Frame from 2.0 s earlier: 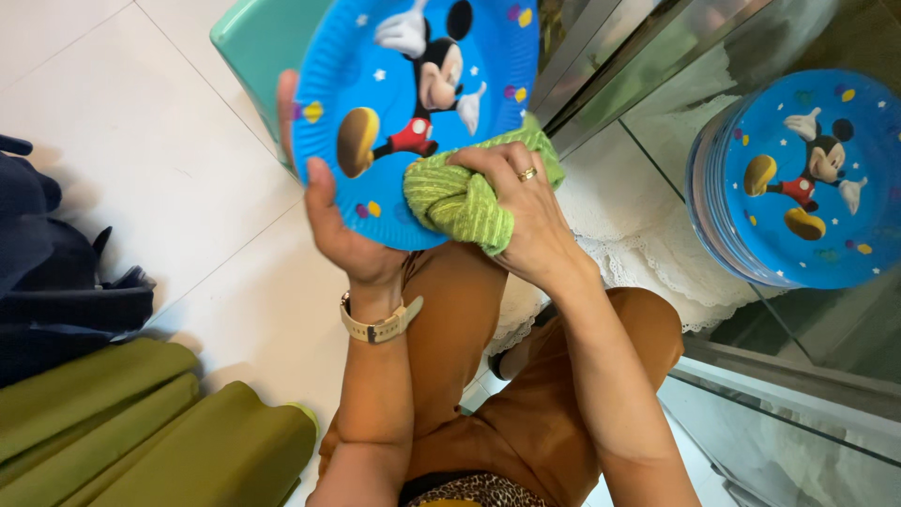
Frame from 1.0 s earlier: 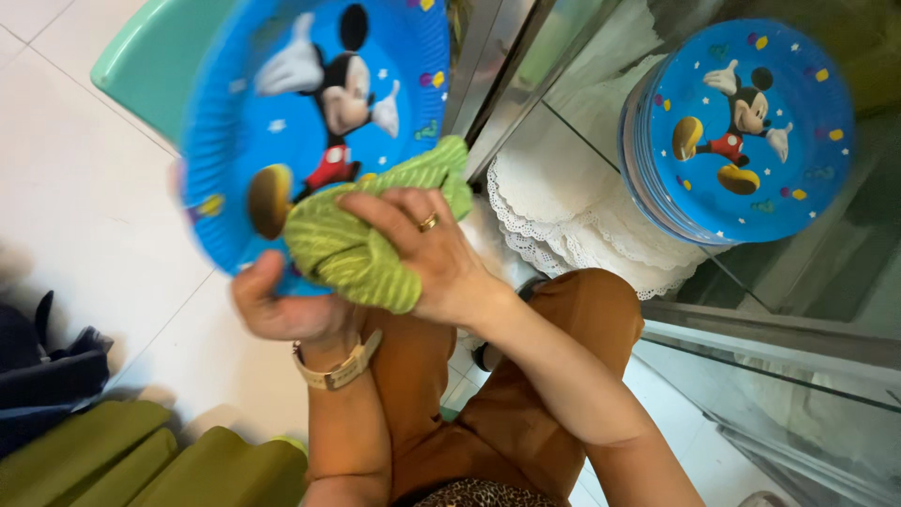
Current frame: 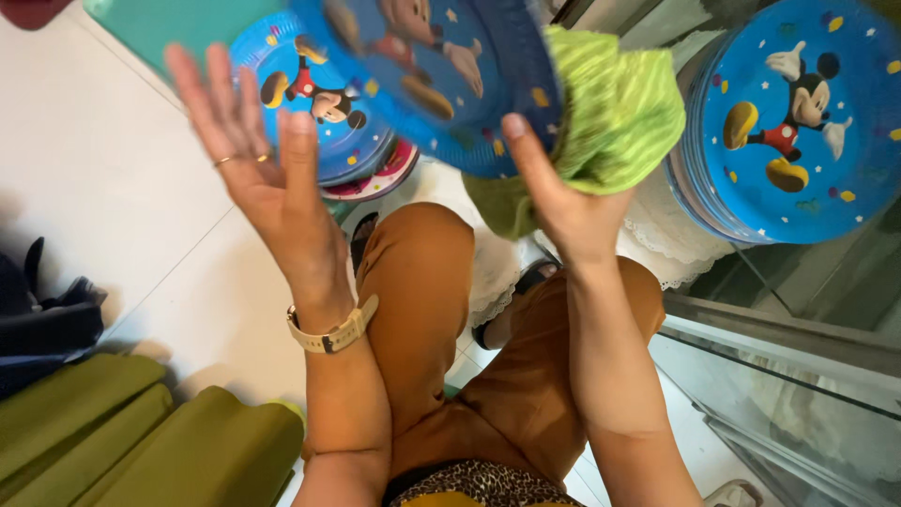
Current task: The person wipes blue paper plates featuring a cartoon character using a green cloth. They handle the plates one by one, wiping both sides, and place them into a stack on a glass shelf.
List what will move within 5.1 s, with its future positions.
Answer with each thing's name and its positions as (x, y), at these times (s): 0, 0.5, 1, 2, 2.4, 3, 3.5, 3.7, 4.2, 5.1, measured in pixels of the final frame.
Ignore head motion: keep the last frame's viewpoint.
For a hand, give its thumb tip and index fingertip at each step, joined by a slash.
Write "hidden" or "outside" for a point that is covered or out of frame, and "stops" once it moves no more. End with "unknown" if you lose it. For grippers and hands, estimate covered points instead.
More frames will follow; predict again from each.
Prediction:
green striped cloth: (602, 115) (420, 219) (631, 100) (617, 254) (727, 316) (802, 340) (773, 293) (774, 281) (776, 268) (824, 285)
blue Mickey Mouse paper plate: (429, 56) (347, 77) (526, 136) (575, 46) (725, 128) (833, 163) (830, 143) (836, 137) (813, 125) (790, 131)
left hand: (312, 126)/(190, 75) (314, 155)/(388, 136) (454, 259)/(487, 199) (495, 182)/(505, 111) (542, 185)/(541, 142) (677, 174)/(685, 128) (713, 146)/(719, 105) (723, 140)/(732, 104) (702, 136)/(731, 96) (509, 79)/(513, 36)
right hand: (511, 136)/(540, 107) (384, 258)/(398, 175) (574, 116)/(612, 66) (642, 211)/(713, 186) (803, 244)/(820, 239) (849, 318)/outside (775, 266)/(803, 272) (779, 253)/(801, 258) (799, 236)/(826, 228) (882, 248)/outside

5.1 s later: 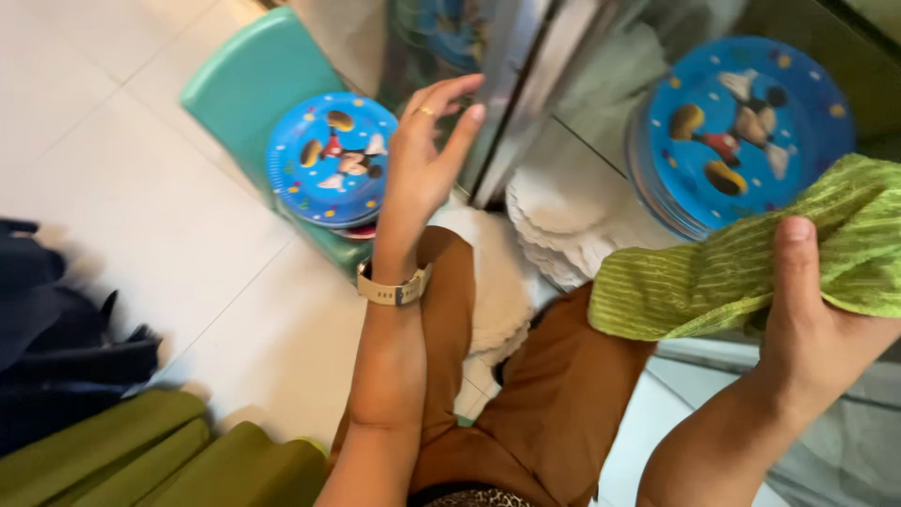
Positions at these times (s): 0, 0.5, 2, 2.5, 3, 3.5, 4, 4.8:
green striped cloth: (760, 261) (538, 108) (534, 115) (560, 132) (563, 120) (604, 112) (514, 116) (549, 162)
blue Mickey Mouse paper plate: (335, 158) (335, 158) (289, 130) (279, 156) (319, 129) (420, 147) (434, 144) (456, 129)
left hand: (474, 118)/(476, 88) (309, 169)/(288, 153) (242, 173)/(194, 165) (239, 237)/(152, 254) (258, 203)/(182, 199) (346, 188)/(334, 163) (415, 195)/(398, 140) (372, 182)/(384, 138)
right hand: (797, 222)/(849, 206) (539, 102)/(574, 62) (495, 149)/(556, 106) (473, 164)/(513, 118) (481, 152)/(507, 104) (532, 113)/(553, 105) (465, 139)/(471, 136) (523, 155)/(545, 133)

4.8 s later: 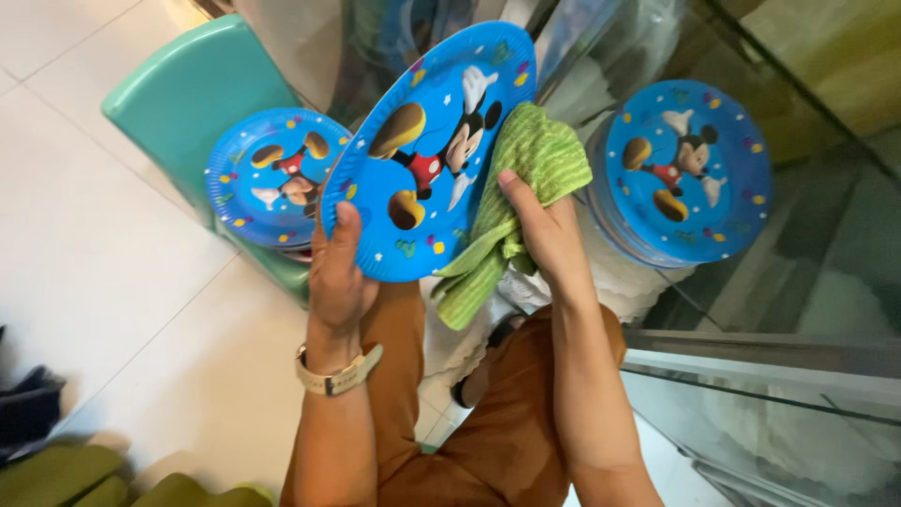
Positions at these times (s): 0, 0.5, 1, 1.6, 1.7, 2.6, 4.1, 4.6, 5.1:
green striped cloth: (521, 190) (498, 195) (442, 235) (533, 213) (529, 211) (500, 235) (590, 398) (660, 415) (701, 363)
blue Mickey Mouse paper plate: (429, 155) (487, 176) (381, 115) (380, 126) (385, 122) (465, 186) (596, 207) (645, 256) (695, 209)
left hand: (344, 209)/(357, 163) (435, 238)/(444, 176) (261, 193)/(287, 139) (274, 186)/(274, 148) (298, 188)/(282, 152) (439, 250)/(468, 202) (516, 259)/(503, 187) (530, 253)/(535, 219) (581, 214)/(590, 187)
right hand: (497, 183)/(514, 160) (442, 252)/(450, 217) (426, 286)/(425, 252) (548, 226)/(531, 166) (518, 232)/(523, 167) (474, 263)/(507, 217) (644, 340)/(665, 309) (708, 343)/(716, 329) (735, 343)/(755, 332)

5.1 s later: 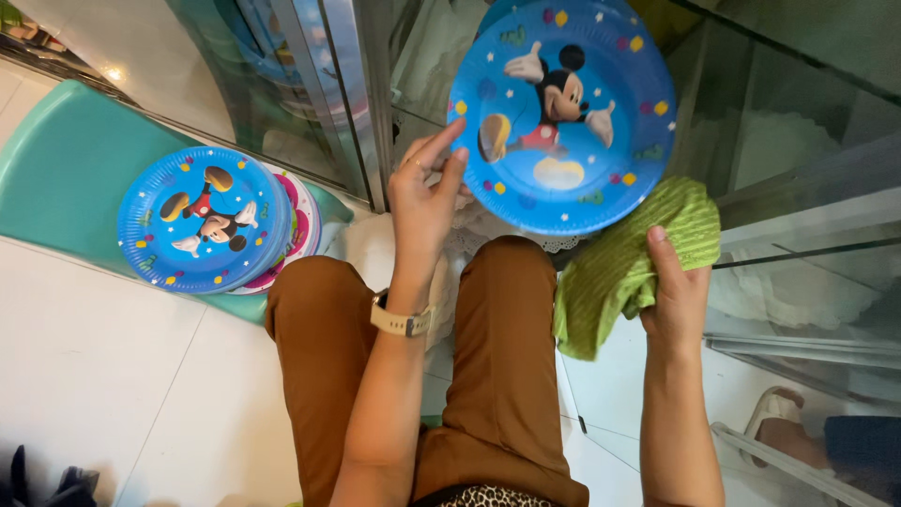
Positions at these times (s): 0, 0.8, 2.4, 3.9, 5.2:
green striped cloth: (633, 261) (641, 207) (349, 147) (300, 131) (280, 200)
blue Mickey Mouse paper plate: (560, 115) (568, 79) (547, 80) stops
blue Mickey Mouse paper plate: (198, 220) (198, 220) (198, 220) (185, 233) (145, 224)
left hand: (462, 159)/(460, 130) (484, 93)/(487, 64) (121, 271)/(74, 284) (149, 273)/(102, 280) (50, 312)/(43, 268)
right hand: (655, 231)/(676, 213) (664, 181)/(694, 159) (391, 95)/(427, 109) (267, 142)/(271, 132) (288, 236)/(287, 231)

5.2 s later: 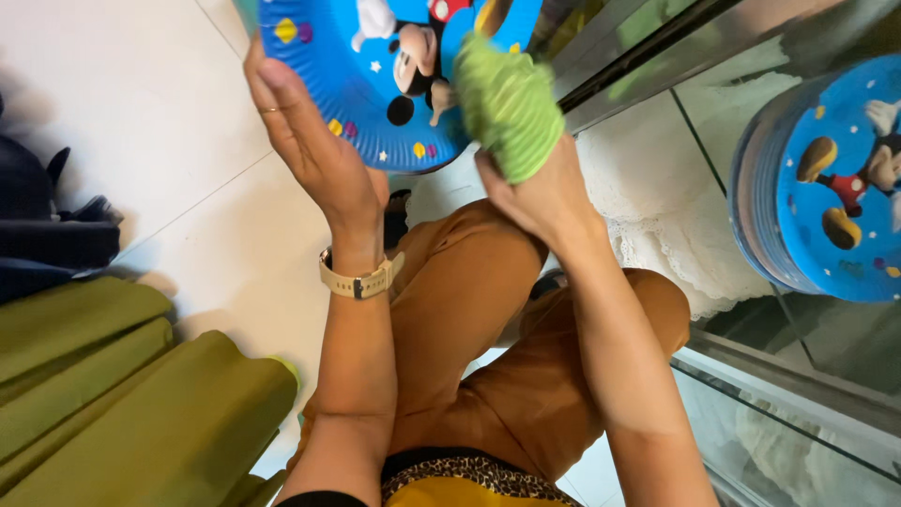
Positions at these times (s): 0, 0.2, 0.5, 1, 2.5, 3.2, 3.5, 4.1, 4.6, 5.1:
green striped cloth: (510, 106) (587, 60) (658, 62) (654, 69) (597, 124) (528, 244) (671, 243) (778, 374) (751, 429) (856, 390)
blue Mickey Mouse paper plate: (401, 49) (476, 68) (553, 38) (529, 101) (524, 70) (584, 70) (589, 68) (702, 208) (836, 285) outside
left hand: (273, 88)/(278, 28) (391, 109)/(407, 38) (491, 142)/(517, 81) (448, 157)/(456, 94) (492, 146)/(520, 93) (511, 199)/(625, 159) (514, 195)/(622, 181) (666, 323)/(703, 331) (741, 349)/(782, 373) (775, 202)/(819, 221)
right hand: (489, 148)/(490, 142) (530, 108)/(536, 107) (554, 105)/(557, 80) (557, 93)/(573, 45) (562, 108)/(605, 44) (610, 125)/(566, 75) (839, 199)/(712, 80) (763, 361)/(810, 330) (827, 417)/(825, 398) (862, 371)/(893, 367)

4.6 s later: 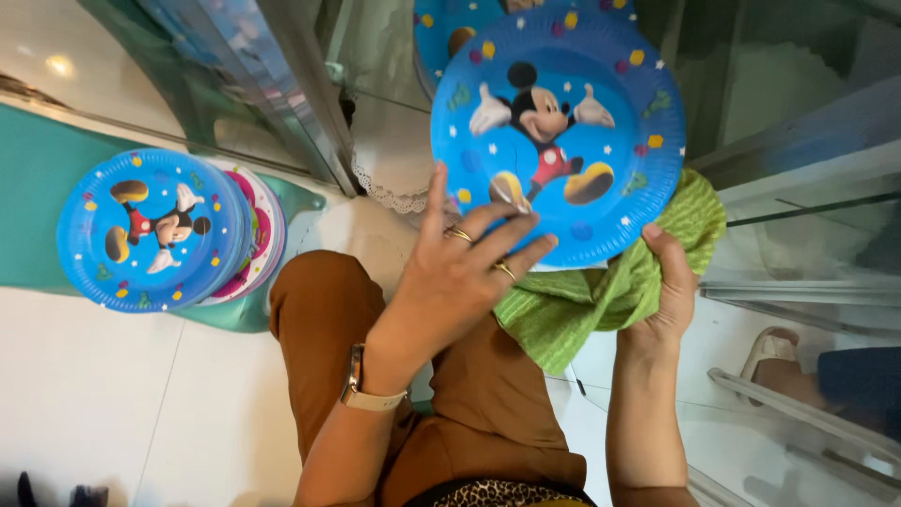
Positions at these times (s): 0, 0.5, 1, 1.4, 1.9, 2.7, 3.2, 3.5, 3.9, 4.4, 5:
green striped cloth: (619, 282) (646, 196) (566, 154) (573, 151) (618, 154) (327, 85) (223, 134) (251, 117) (230, 101) (206, 199) (259, 140)
blue Mickey Mouse paper plate: (558, 134) (532, 30) (520, 37) (520, 37) (506, 52) stops
blue Mickey Mouse paper plate: (146, 230) (146, 230) (146, 230) (146, 230) (146, 230) (146, 230) (152, 234) (78, 267) (121, 189) (155, 124) (29, 201)
left hand: (517, 247)/(546, 246) (460, 114)/(496, 104) (439, 103)/(468, 95) (442, 105)/(463, 87) (392, 109)/(430, 69) (149, 271)/(77, 301) (146, 293)/(67, 310) (28, 336)/outside (17, 311)/outside (143, 292)/(102, 250) outside
right hand: (650, 231)/(654, 210) (628, 182)/(661, 153) (534, 181)/(550, 181) (540, 176)/(561, 173) (566, 181)/(592, 148) (289, 91)/(319, 27) (184, 171)/(193, 128) (207, 147)/(231, 87) (194, 125)/(256, 75) (195, 257)/(172, 182) (239, 176)/(230, 121)

